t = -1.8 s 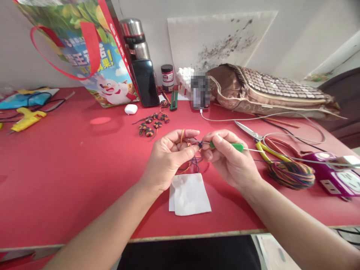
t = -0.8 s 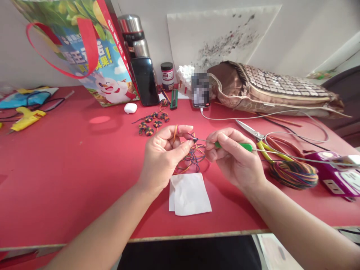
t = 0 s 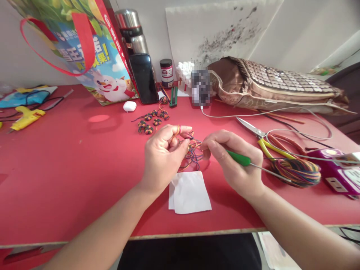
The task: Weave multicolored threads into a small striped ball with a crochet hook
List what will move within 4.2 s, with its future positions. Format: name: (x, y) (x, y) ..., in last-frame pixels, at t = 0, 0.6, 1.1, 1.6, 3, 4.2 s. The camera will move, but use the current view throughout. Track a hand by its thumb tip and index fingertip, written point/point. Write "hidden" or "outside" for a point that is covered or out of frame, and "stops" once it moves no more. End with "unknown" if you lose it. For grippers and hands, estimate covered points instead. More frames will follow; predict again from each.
green-handled crochet hook: (234, 156) (230, 146) (222, 164) (226, 151) (225, 163) (235, 152)
left hand: (189, 140)/(192, 132) (186, 140)/(195, 136) (187, 141)/(195, 144) (191, 142)/(201, 135) (206, 149)/(196, 129) (196, 137)/(188, 125)
right hand: (209, 143)/(205, 152) (206, 134)/(205, 144) (199, 150)/(193, 157) (203, 138)/(199, 147) (202, 150)/(192, 145) (214, 140)/(198, 145)

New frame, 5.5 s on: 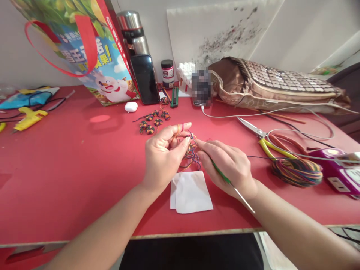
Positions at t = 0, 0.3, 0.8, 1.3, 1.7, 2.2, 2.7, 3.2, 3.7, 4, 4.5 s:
green-handled crochet hook: (220, 173) (229, 150) (233, 140) (226, 145) (225, 144) (224, 151) (213, 164) (217, 160) (224, 155) (222, 159) (217, 163)
small crochet piece with trailing multicolored thread: (191, 138) (188, 135) (193, 137) (188, 140) (187, 138) (186, 132) (185, 131) (194, 136) (189, 133) (188, 133) (193, 134)
left hand: (192, 137)/(190, 124) (189, 135)/(189, 125) (193, 137)/(195, 124) (193, 138)/(186, 127) (192, 136)/(184, 125) (183, 134)/(187, 124) (187, 130)/(178, 122) (196, 133)/(184, 122) (191, 132)/(180, 120) (190, 132)/(180, 121) (196, 134)/(185, 123)
right hand: (200, 154)/(188, 147) (208, 135)/(195, 144) (217, 125)/(208, 138) (205, 146)/(205, 142) (207, 140)/(199, 143) (209, 143)/(200, 143) (197, 154)/(189, 146) (200, 151)/(192, 142) (206, 149)/(199, 142) (205, 153)/(195, 145) (202, 154)/(192, 142)

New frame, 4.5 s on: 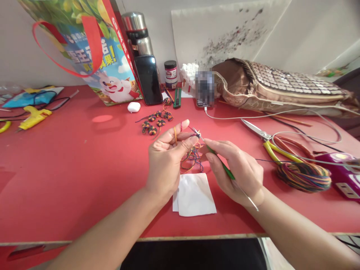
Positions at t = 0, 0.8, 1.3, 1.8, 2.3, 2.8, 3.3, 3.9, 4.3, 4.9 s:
green-handled crochet hook: (223, 166) (235, 159) (242, 156) (245, 153) (244, 153) (243, 153) (232, 159) (214, 165) (217, 160) (218, 165)
small crochet piece with trailing multicolored thread: (197, 136) (195, 135) (194, 138) (196, 138) (197, 139) (197, 139) (195, 140) (188, 136) (192, 137) (195, 140)
left hand: (201, 135)/(190, 124) (196, 134)/(187, 118) (193, 137)/(191, 120) (196, 137)/(193, 127) (197, 136)/(193, 128) (195, 137)/(194, 127) (193, 140)/(205, 128) (192, 133)/(184, 123) (195, 133)/(187, 123) (200, 137)/(190, 126)
right hand: (206, 156)/(197, 144) (217, 151)/(208, 147) (223, 144)/(211, 144) (230, 141)/(216, 141) (228, 142)/(216, 142) (226, 142)/(214, 142) (213, 149)/(205, 152) (199, 155)/(188, 149) (200, 151)/(192, 146) (202, 154)/(193, 145)

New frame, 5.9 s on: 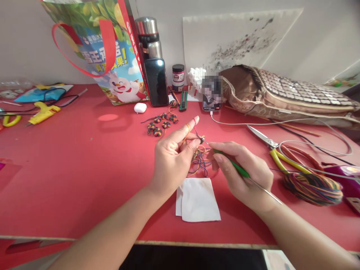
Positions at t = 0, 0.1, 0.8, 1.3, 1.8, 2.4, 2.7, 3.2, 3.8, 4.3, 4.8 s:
green-handled crochet hook: (235, 165) (236, 163) (251, 152) (247, 156) (250, 150) (254, 147) (253, 149) (248, 150) (246, 155) (237, 154) (236, 153)
small crochet piece with trailing multicolored thread: (201, 140) (200, 140) (204, 153) (203, 152) (206, 154) (206, 150) (209, 152) (204, 142) (210, 144) (206, 146) (205, 144)
left hand: (202, 138)/(200, 119) (201, 138)/(200, 120) (197, 148)/(218, 136) (197, 148)/(214, 133) (200, 151)/(218, 139) (207, 152)/(214, 140) (210, 150)/(217, 136) (212, 143)/(207, 125) (224, 153)/(210, 131) (214, 145)/(206, 127) (216, 146)/(209, 126)
right hand: (213, 157)/(206, 149) (214, 156)/(207, 149) (226, 146)/(224, 157) (224, 147)/(219, 157) (224, 145)/(229, 159) (235, 141)/(235, 152) (240, 145)/(234, 152) (235, 143)/(224, 144) (233, 146)/(222, 145) (225, 143)/(215, 144) (225, 140)/(216, 146)

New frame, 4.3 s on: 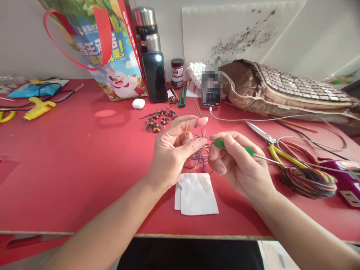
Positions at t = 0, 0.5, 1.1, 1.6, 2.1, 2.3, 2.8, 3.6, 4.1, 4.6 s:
green-handled crochet hook: (236, 148) (234, 147) (237, 142) (236, 141) (249, 153) (237, 158) (252, 163) (236, 162) (221, 163) (229, 158)
small crochet piece with trailing multicolored thread: (204, 141) (203, 139) (204, 136) (204, 141) (209, 144) (207, 148) (212, 146) (205, 138) (204, 140) (200, 137)
left hand: (213, 139)/(205, 122) (214, 141)/(208, 121) (216, 139)/(209, 120) (212, 131)/(208, 132) (220, 134)/(214, 138) (222, 140)/(214, 142) (220, 146)/(222, 132) (211, 136)/(208, 121) (206, 133)/(201, 122) (201, 133)/(203, 124)
right hand: (223, 137)/(214, 138) (224, 134)/(214, 140) (227, 130)/(216, 135) (203, 150)/(213, 124) (200, 144)/(202, 158) (197, 150)/(203, 158) (217, 148)/(228, 147) (216, 155)/(209, 147) (207, 150)/(200, 143) (212, 151)/(207, 139)

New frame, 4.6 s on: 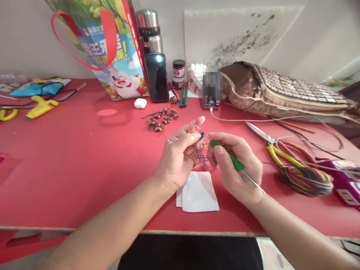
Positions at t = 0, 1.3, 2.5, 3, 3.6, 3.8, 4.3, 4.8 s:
green-handled crochet hook: (229, 156) (231, 156) (234, 153) (235, 153) (237, 158) (239, 157) (243, 153) (240, 157)
small crochet piece with trailing multicolored thread: (201, 136) (198, 136) (197, 135) (194, 134) (191, 140) (192, 139) (200, 134) (200, 133)
left hand: (202, 132)/(204, 123) (199, 134)/(201, 123) (199, 134)/(201, 119) (193, 133)/(198, 119) (189, 138)/(200, 127) (192, 139)/(202, 128) (204, 131)/(206, 123) (206, 131)/(204, 118)
right hand: (212, 149)/(208, 138) (211, 149)/(207, 141) (214, 147)/(210, 140) (216, 150)/(210, 141) (216, 154)/(208, 146) (218, 153)/(210, 147) (226, 148)/(219, 142) (222, 150)/(215, 143)

